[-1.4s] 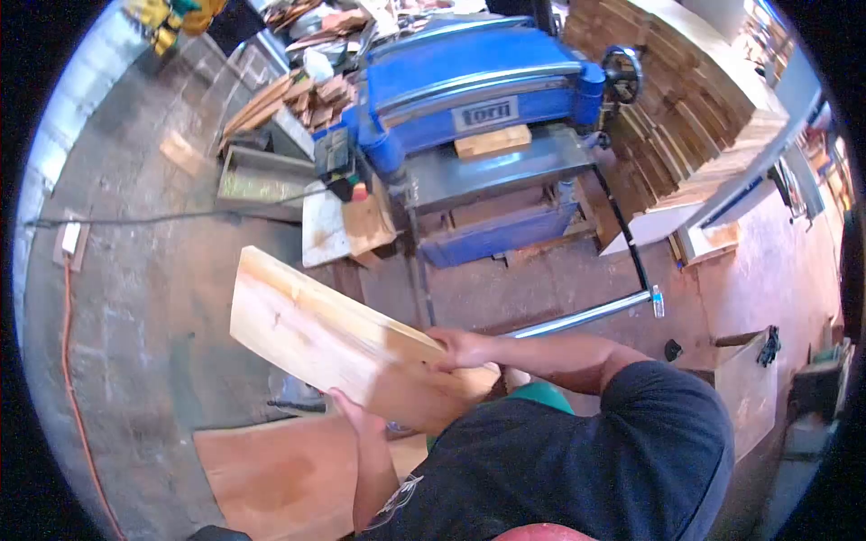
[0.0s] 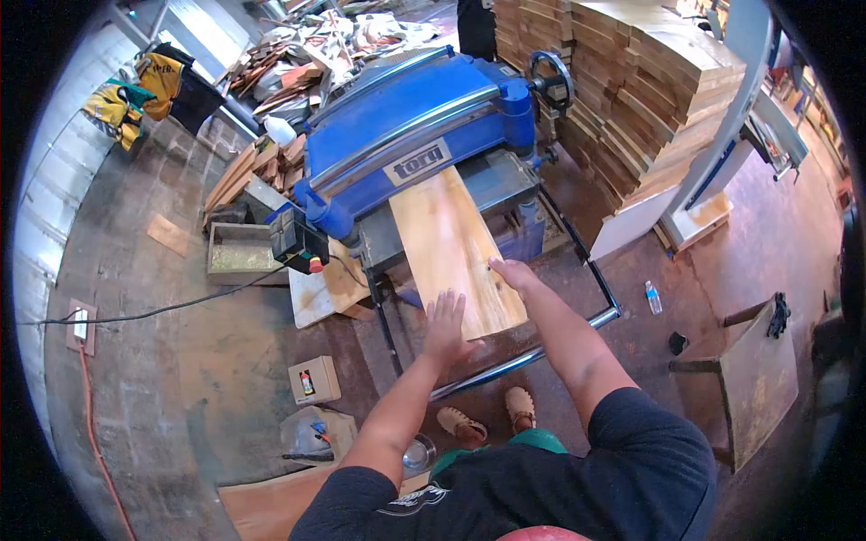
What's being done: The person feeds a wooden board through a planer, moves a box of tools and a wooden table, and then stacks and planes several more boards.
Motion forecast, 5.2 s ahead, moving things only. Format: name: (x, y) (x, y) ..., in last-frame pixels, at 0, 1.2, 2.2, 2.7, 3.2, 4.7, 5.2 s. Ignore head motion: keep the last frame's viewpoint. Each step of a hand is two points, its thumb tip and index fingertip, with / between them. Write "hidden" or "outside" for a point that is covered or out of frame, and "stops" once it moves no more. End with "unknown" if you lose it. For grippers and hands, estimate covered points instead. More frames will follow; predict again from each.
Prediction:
pale wooden board: (455, 252) (443, 228) hidden hidden (426, 201) (426, 201) hidden
pale wooden board with dark knots: (346, 276) (346, 276) (346, 276) (330, 280) (302, 338) (467, 322) (454, 280)
left hand: (481, 344)/(461, 297) (451, 313)/(437, 286) (341, 317)/(346, 320) (329, 312)/(334, 313) (304, 374)/(308, 363) (436, 357)/(449, 359) (432, 309)/(446, 314)
right hand: (490, 261)/(490, 272) (482, 294)/(458, 260) (382, 340)/(380, 328) (387, 339)/(385, 336) (381, 342)/(380, 330) (490, 315)/(499, 310) (503, 374)/(480, 346)

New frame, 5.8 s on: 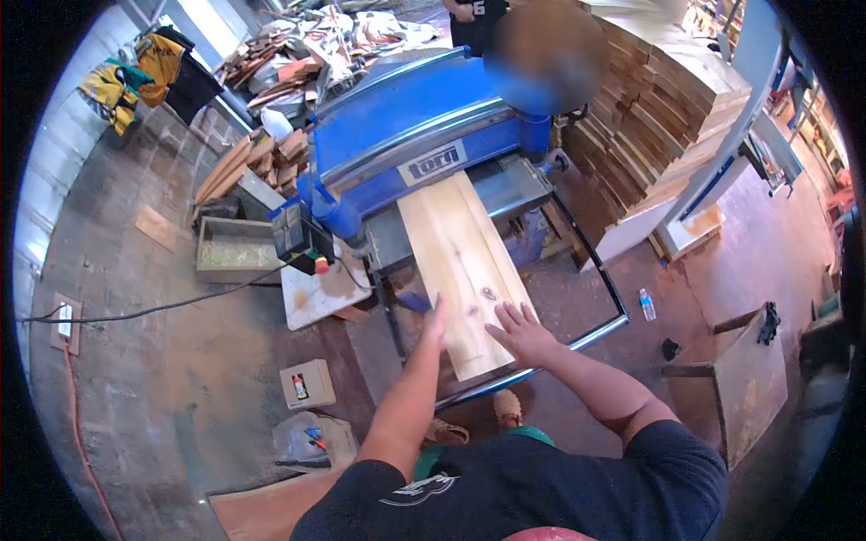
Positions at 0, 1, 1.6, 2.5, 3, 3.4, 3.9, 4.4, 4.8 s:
pale wooden board with dark knots: (464, 270) (461, 256) (451, 245) (410, 238) stops
left hand: (442, 294)/(456, 303) (472, 382)/(462, 385) (442, 409)/(442, 403) (345, 436)/(350, 438) (323, 434)/(327, 437) (331, 432)/(333, 435) (377, 487)/(380, 490) (402, 525)/(405, 528) (428, 532)/(427, 532)
right hand: (515, 349)/(490, 322) (507, 325)/(480, 288) (489, 302)/(470, 269) (388, 338)/(388, 322) (384, 344)/(388, 327) (375, 344)/(376, 330) (373, 344)/(369, 327) (385, 337)/(373, 324) (371, 394)/(356, 379)

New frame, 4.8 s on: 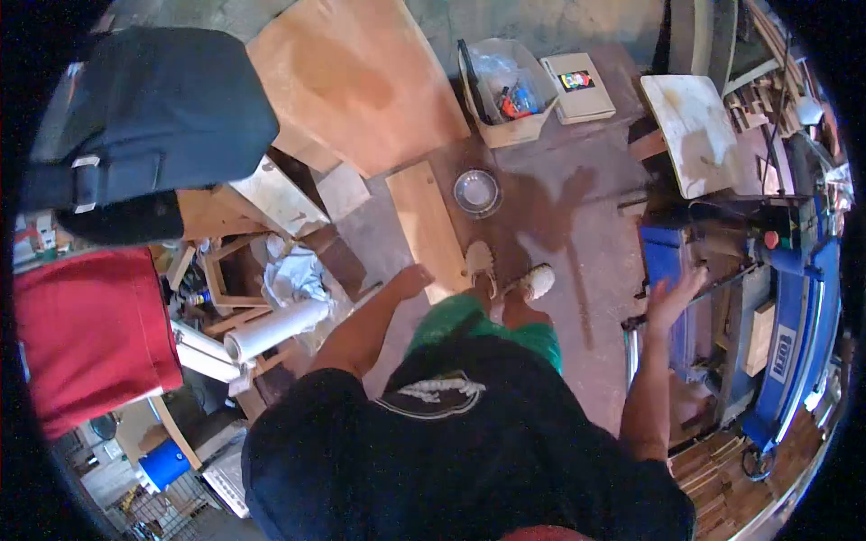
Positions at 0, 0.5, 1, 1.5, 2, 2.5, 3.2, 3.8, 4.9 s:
short yellowish wooden board: (428, 230) (428, 230) (431, 237) (428, 227) (451, 227) (397, 264) (286, 198) (271, 178) (282, 150)
left hand: (433, 288)/(428, 281) (420, 303)/(418, 303) (431, 293)/(426, 296) (438, 287)/(443, 289) (457, 278)/(449, 278) (382, 304)/(388, 301) (236, 210)/(247, 204) (224, 186)/(236, 179) (368, 357)/(373, 356)
right hand: (665, 281)/(683, 267) (492, 300)/(498, 292) (454, 274)/(462, 270) (443, 277)/(449, 274) (478, 259)/(490, 258) (420, 286)/(425, 283) (278, 177)/(276, 182) (267, 156)/(265, 162) (428, 188)/(440, 185)

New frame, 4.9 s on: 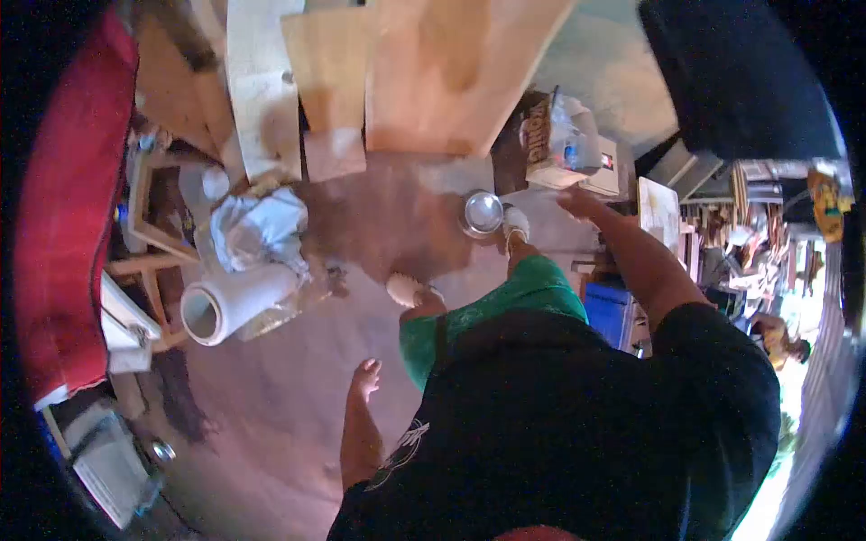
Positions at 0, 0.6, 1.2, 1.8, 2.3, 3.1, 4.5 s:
open cardboard box of tools: (560, 138) (560, 138) (560, 138) (560, 138) (567, 139) (568, 185) outside
left hand: (379, 361)/(376, 360) (359, 307)/(354, 302) (432, 246)/(424, 242) (540, 161)/(531, 160) (550, 107)/(539, 103) (552, 142)/(544, 142) (472, 540)/(471, 538)
right hand: (559, 206)/(564, 207) (575, 262)/(577, 255) (573, 250)/(572, 254) (579, 250)/(577, 249) (577, 166)/(569, 171) (528, 222)/(524, 223) (401, 536)/(401, 533)

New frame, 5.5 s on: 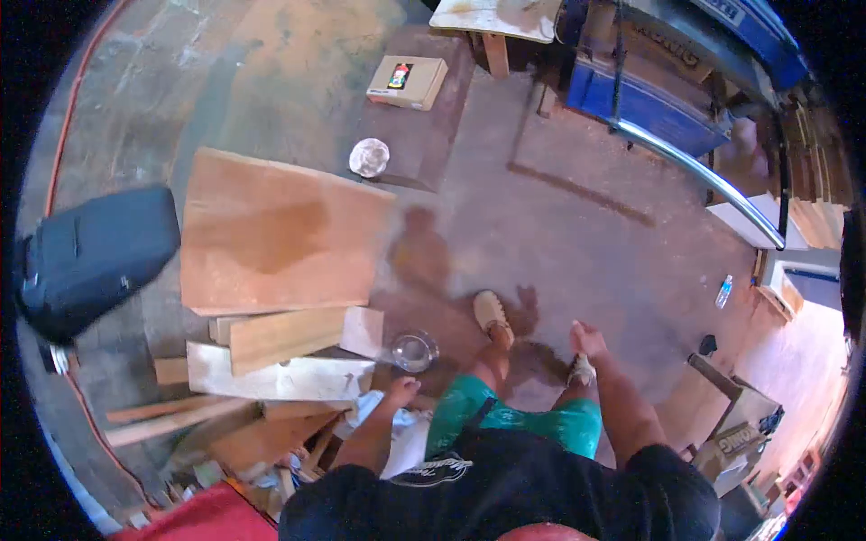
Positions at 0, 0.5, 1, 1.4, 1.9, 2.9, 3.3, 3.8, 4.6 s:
flat cardboard box with cartoon sticker: (406, 81) (406, 81) (400, 77) (409, 89) (356, 299) outside outside outside (182, 531)
left hand: (417, 381)/(416, 385) (367, 360)/(372, 365) (365, 358)/(372, 367) (369, 348)/(377, 355) (368, 395)/(366, 391) outside outside outside outside/(385, 539)
right hand: (573, 321)/(571, 327) (427, 135)/(432, 144) (432, 94)/(440, 99) (445, 119)/(451, 120) (416, 284)/(418, 282) outside outside outside outside/(187, 531)

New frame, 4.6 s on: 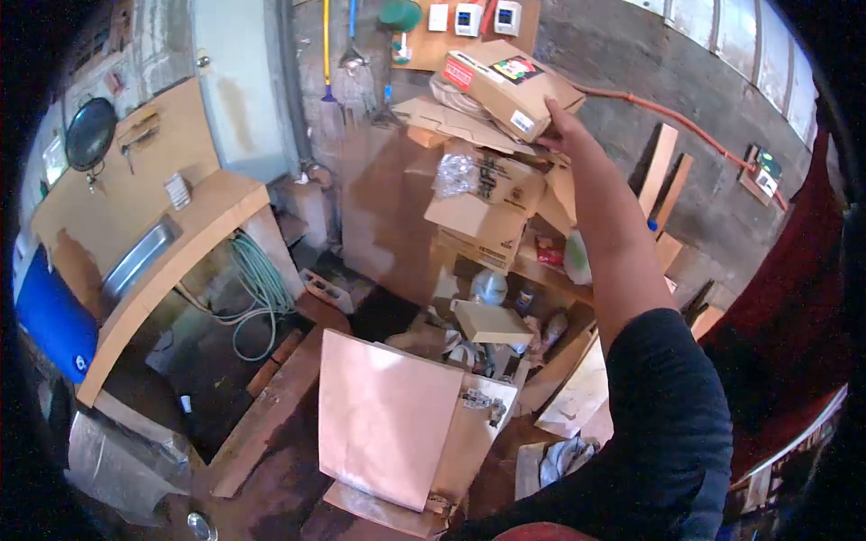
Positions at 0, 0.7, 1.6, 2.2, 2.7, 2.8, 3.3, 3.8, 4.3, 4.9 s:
flat cardboard box with cartoon sticker: (513, 84) (560, 193) (560, 526) (537, 503) (546, 507) (546, 507) hidden hidden hidden hidden
left hand: (402, 494)/(401, 497) outside (495, 508)/(506, 512) (497, 534)/(490, 527) outside outside (652, 521)/(648, 514) (694, 449)/(691, 444) (703, 421)/(704, 411) (703, 435)/(699, 425)
right hand: (545, 97)/(543, 110) (590, 168)/(571, 169) outside (516, 524)/(521, 525) outside outside outside (702, 491)/(697, 492) (697, 458)/(688, 462) (696, 480)/(691, 476)

